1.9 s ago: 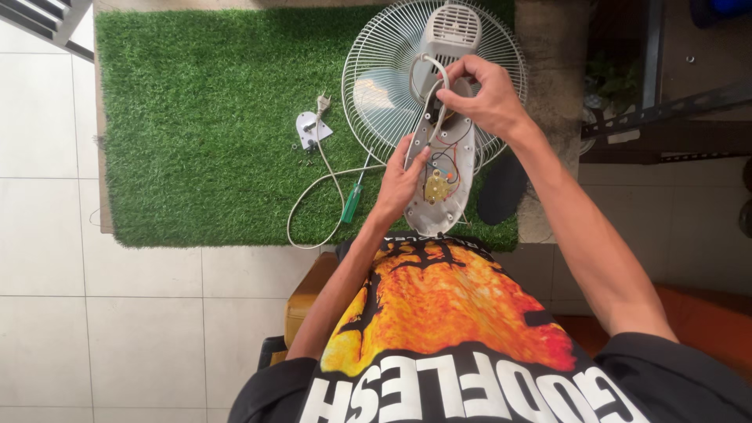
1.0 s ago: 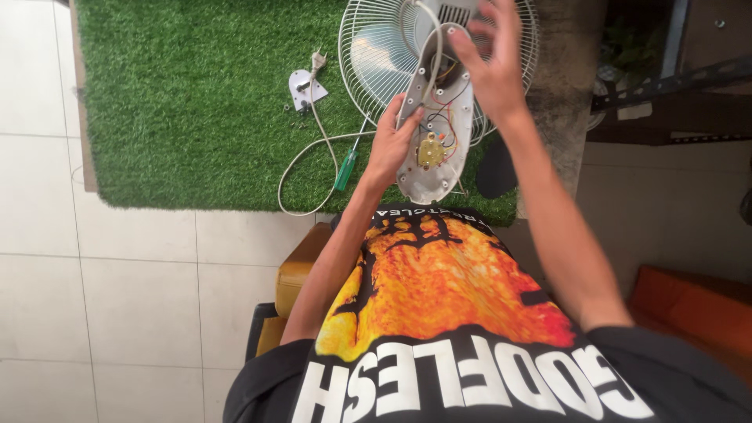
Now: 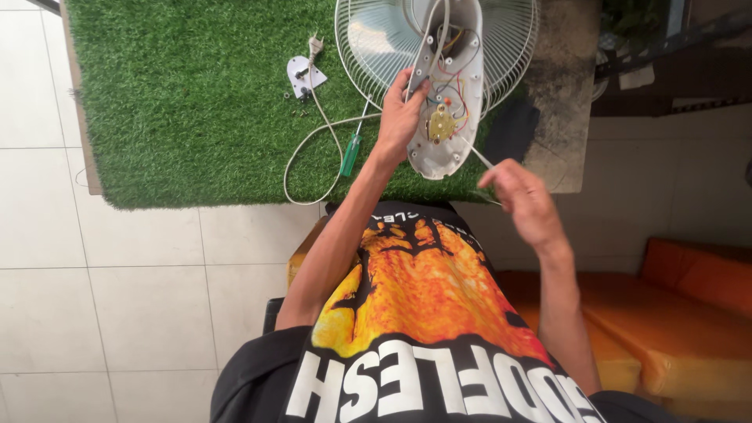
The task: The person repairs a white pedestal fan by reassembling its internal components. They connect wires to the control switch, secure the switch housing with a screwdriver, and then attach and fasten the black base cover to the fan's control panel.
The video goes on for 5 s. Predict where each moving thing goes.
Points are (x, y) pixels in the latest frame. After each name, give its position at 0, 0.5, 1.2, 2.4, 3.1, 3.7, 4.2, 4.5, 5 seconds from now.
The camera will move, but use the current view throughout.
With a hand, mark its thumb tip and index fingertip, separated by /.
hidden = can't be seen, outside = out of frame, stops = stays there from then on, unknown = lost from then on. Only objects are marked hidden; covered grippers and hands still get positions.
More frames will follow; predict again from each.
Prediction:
white electric fan with open housing: (447, 61) (445, 73) (451, 63) (446, 50) (440, 54) (430, 42) stops
left hand: (428, 81)/(431, 72) (428, 84)/(430, 74) (430, 79)/(430, 70) (428, 79)/(428, 69) (405, 87)/(420, 88) (284, 90)/(278, 85) (300, 99)/(290, 100) (300, 102)/(292, 102) (281, 91)/(278, 89)
right hand: (499, 174)/(486, 189) (428, 205)/(420, 206) (422, 155)/(417, 145) (505, 90)/(491, 87) (474, 87)/(453, 82) (469, 10)/(470, 5) outside outside outside

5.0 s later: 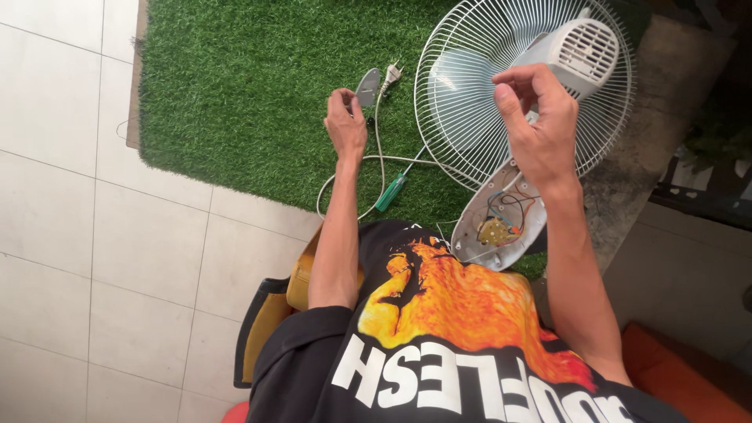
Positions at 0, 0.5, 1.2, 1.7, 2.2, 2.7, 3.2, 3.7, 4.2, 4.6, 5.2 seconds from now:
white slotted cover plate: (369, 87) (428, 73) (553, 150) (545, 151) (548, 154) (547, 154) (547, 151) (548, 154) (556, 157) stops
small metal screw: hidden hidden hidden hidden hidden hidden hidden hidden hidden (353, 137) (368, 121)
left hand: (354, 100)/(351, 97) (400, 93)/(403, 84) (492, 124)/(501, 110) (506, 145)/(519, 131) (513, 158)/(521, 137) (518, 155)/(522, 134) (535, 147)/(540, 115) (525, 136)/(534, 114) (374, 126)/(372, 121) (358, 139)/(353, 133) (381, 123)/(377, 128)
right hand: (498, 86)/(498, 80) (580, 86)/(577, 78) (587, 151)/(583, 138) (577, 152)/(575, 140) (579, 154)/(581, 149) (572, 154)/(584, 144) (573, 157)/(574, 135) (584, 136)/(611, 112) (427, 169)/(427, 142) (428, 176)/(427, 154) (455, 193)/(456, 175)

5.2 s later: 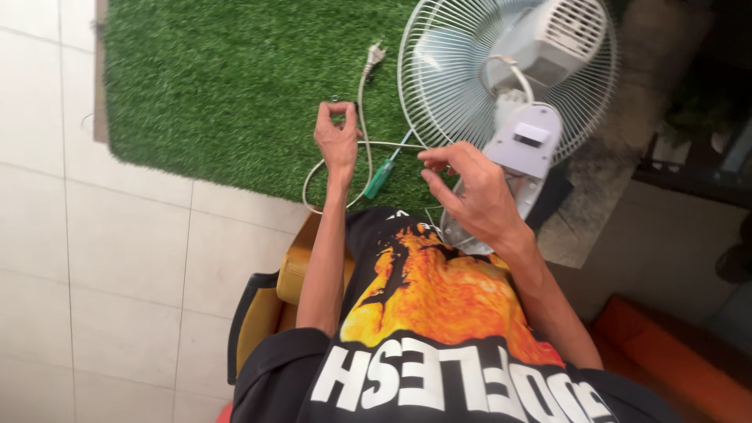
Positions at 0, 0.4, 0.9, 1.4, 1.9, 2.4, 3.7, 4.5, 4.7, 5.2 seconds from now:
white electric fan with open housing: (510, 103) (510, 103) (510, 103) (510, 103) (514, 93) (518, 94) (526, 95) (521, 94) (515, 98) (515, 98)
small metal screw: (338, 105) (514, 132) (534, 129) (538, 122) (545, 113) (545, 111) (545, 114) (551, 108) stops
left hand: (353, 106)/(349, 111) (510, 134)/(512, 125) (527, 133)/(537, 129) (533, 128)/(545, 116) (516, 124)/(508, 82) (530, 126)/(536, 97) (534, 134)/(542, 98) (522, 136)/(522, 95) (460, 108)/(467, 98) (336, 126)/(332, 115)
right hand: (427, 176)/(426, 157) (513, 144)/(528, 133) (535, 140)/(552, 131) (543, 129)/(558, 119) (544, 119)/(556, 112) (542, 115)/(555, 109) (523, 119)/(558, 109) (544, 117)/(573, 101) (505, 120)/(518, 114) (405, 172)/(408, 162)

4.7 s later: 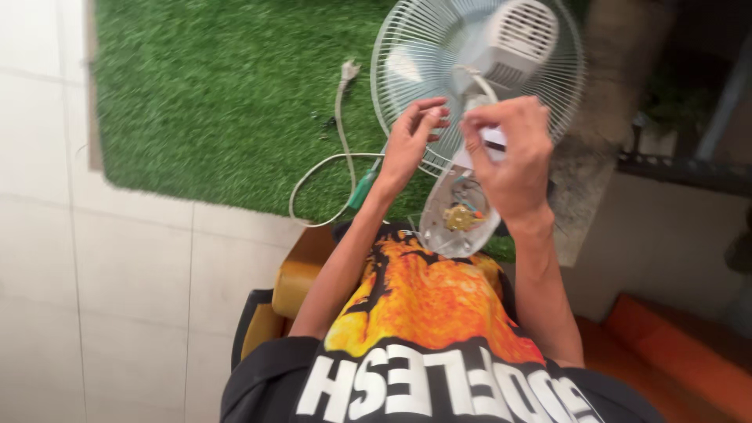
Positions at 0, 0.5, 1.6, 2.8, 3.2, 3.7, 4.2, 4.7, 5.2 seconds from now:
white electric fan with open housing: (477, 99) (477, 99) (477, 99) (493, 101) (492, 99) (496, 96) (499, 96) (499, 96) (489, 105)
white slotted cover plate: (492, 143) (492, 143) (492, 143) (500, 134) (498, 131) (504, 131) (505, 129) (505, 132) (506, 136)
small metal screw: hidden (324, 136) (466, 140) (524, 150) (521, 148) (520, 147) (525, 150) (522, 151) (522, 156)
left hand: (433, 116)/(441, 106) (322, 140)/(318, 130) (455, 140)/(457, 140) (491, 152)/(478, 108) (494, 146)/(476, 105) (508, 139)/(487, 98) (508, 137)/(486, 99) (509, 138)/(487, 98) (452, 129)/(454, 119)
right hand: (463, 125)/(474, 118) (376, 181)/(377, 170) (469, 153)/(478, 136) (523, 156)/(535, 147) (519, 157)/(532, 149) (517, 159)/(527, 147) (505, 162)/(537, 140) (511, 155)/(533, 157) (440, 161)/(448, 145)

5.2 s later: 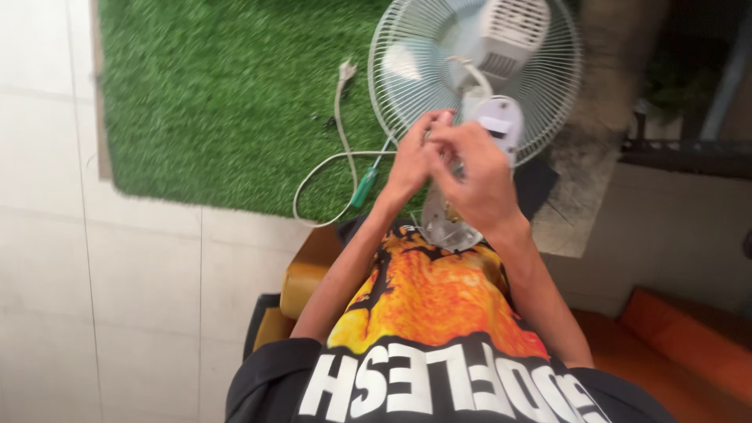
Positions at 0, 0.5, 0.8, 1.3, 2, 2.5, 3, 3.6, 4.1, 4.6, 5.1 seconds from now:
small metal screw: hidden (330, 141) (332, 139) (327, 127) (468, 148) (480, 138) (470, 134) (467, 140) (476, 135) stops
left hand: (445, 126)/(447, 115) (329, 136)/(327, 133) (335, 134)/(329, 137) (336, 132)/(329, 131) (459, 148)/(457, 162) (474, 150)/(471, 111) (467, 146)/(472, 115) (458, 144)/(472, 115) (460, 152)/(470, 115) (475, 158)/(478, 114) (474, 158)/(478, 116)
right hand: (430, 157)/(438, 140) (366, 155)/(368, 139) (368, 159)/(371, 144) (376, 164)/(375, 147) (469, 153)/(477, 141) (482, 147)/(486, 136) (471, 145)/(475, 133) (467, 143)/(478, 139) (473, 139)/(487, 133) (468, 136)/(489, 128) (460, 142)/(490, 133)

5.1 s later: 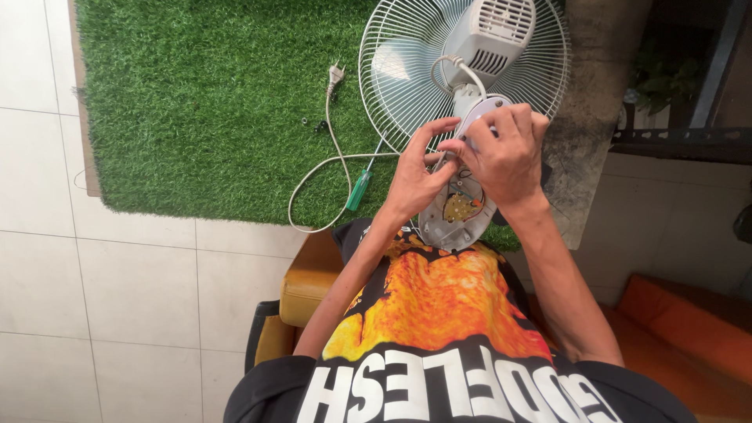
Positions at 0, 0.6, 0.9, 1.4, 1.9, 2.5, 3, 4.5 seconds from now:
white slotted cover plate: (482, 122) (482, 122) (475, 135) (483, 134) (489, 137) stops
green-handled screwdriver: (361, 186) (361, 186) (361, 186) (368, 179) (357, 175) outside (659, 84) (615, 97)
left hand: (456, 161)/(458, 119) (461, 158)/(457, 120) (397, 147)/(402, 136) (368, 194)/(360, 175) (349, 190)/(358, 170) (677, 121)/outside (607, 93)/(690, 12) (575, 103)/(593, 53)
right hand: (441, 145)/(470, 136) (455, 140)/(468, 137) (468, 126)/(484, 113) (488, 120)/(497, 115) (506, 119)/(516, 96) (580, 106)/(565, 82) (529, 102)/(526, 81) (523, 106)/(521, 88)

